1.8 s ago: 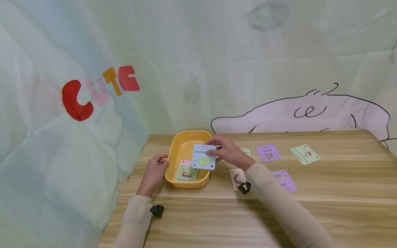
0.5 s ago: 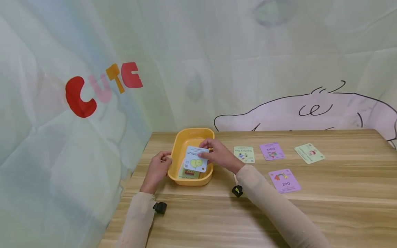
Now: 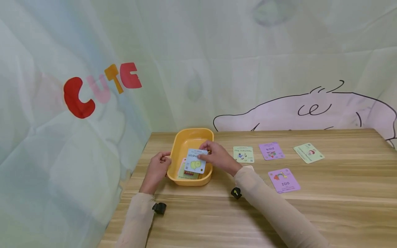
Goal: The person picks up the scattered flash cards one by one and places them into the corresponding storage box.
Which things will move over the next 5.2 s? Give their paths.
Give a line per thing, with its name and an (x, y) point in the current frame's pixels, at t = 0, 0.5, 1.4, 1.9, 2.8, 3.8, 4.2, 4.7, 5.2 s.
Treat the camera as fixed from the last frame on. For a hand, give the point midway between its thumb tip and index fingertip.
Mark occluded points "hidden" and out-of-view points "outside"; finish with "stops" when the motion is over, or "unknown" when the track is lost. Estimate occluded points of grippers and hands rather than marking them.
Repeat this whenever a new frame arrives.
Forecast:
light blue muskmelon flash card: (196, 161) (196, 162) (189, 171) stops
right hand: (192, 153) (192, 154) (192, 155) (198, 156) (229, 154) (277, 145) (291, 142) (296, 146) (297, 147)

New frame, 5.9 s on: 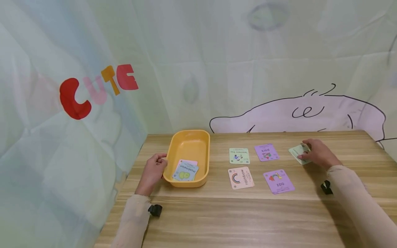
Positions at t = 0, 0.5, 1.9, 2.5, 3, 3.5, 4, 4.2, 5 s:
light green flash card with a red figure: (301, 154) (302, 154) (303, 154) (302, 154) (303, 153) (305, 152) (305, 152) (305, 151) (297, 146)
right hand: (291, 149) (292, 150) (296, 149) (294, 150) (294, 149) (296, 148) (296, 147) (295, 146) (285, 140)

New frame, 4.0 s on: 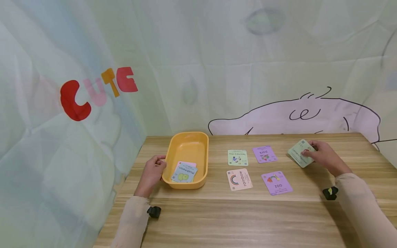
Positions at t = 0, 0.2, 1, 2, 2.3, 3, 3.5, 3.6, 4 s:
light green flash card with a red figure: (302, 153) (302, 152) (294, 148) (273, 145) (268, 145) (250, 142) (236, 141) (232, 141) (220, 143)
right hand: (293, 149) (293, 148) (283, 142) (262, 141) (257, 141) (240, 140) (226, 140) (221, 140) (210, 142)

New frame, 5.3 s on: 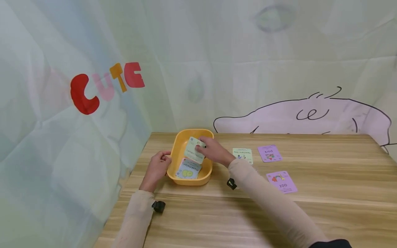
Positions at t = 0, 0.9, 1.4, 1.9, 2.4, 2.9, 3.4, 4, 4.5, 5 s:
light green flash card with a red figure: (195, 150) (195, 171) stops
purple zoo flash card: (282, 182) (282, 182) (282, 182) (282, 182) (282, 182) (282, 182) (292, 182) stops
right hand: (188, 147) (198, 147) (213, 150) (232, 154) (253, 158) (270, 168) (271, 177) stops

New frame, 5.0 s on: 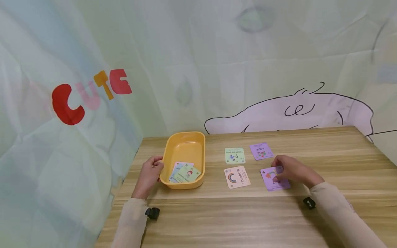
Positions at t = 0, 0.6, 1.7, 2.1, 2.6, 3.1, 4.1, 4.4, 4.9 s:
purple zoo flash card: (275, 178) (275, 176) (276, 169) (272, 163) (264, 159) (255, 155) (239, 153) (235, 153) (226, 153)
right hand: (264, 173) (264, 169) (265, 160) (262, 155) (255, 151) (246, 147) (231, 145) (227, 145) (218, 146)

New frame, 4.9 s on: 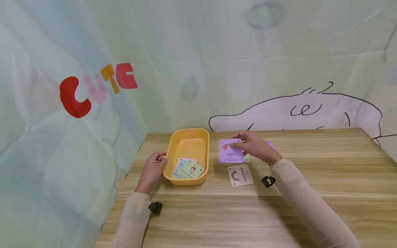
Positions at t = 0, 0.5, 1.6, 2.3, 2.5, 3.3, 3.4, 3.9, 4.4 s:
purple zoo flash card: (231, 151) (221, 151) (199, 152) (190, 155) (190, 155) (186, 166) stops
right hand: (222, 144) (212, 144) (193, 146) (185, 149) (186, 150) (185, 151) (185, 151) (186, 151) (189, 150)

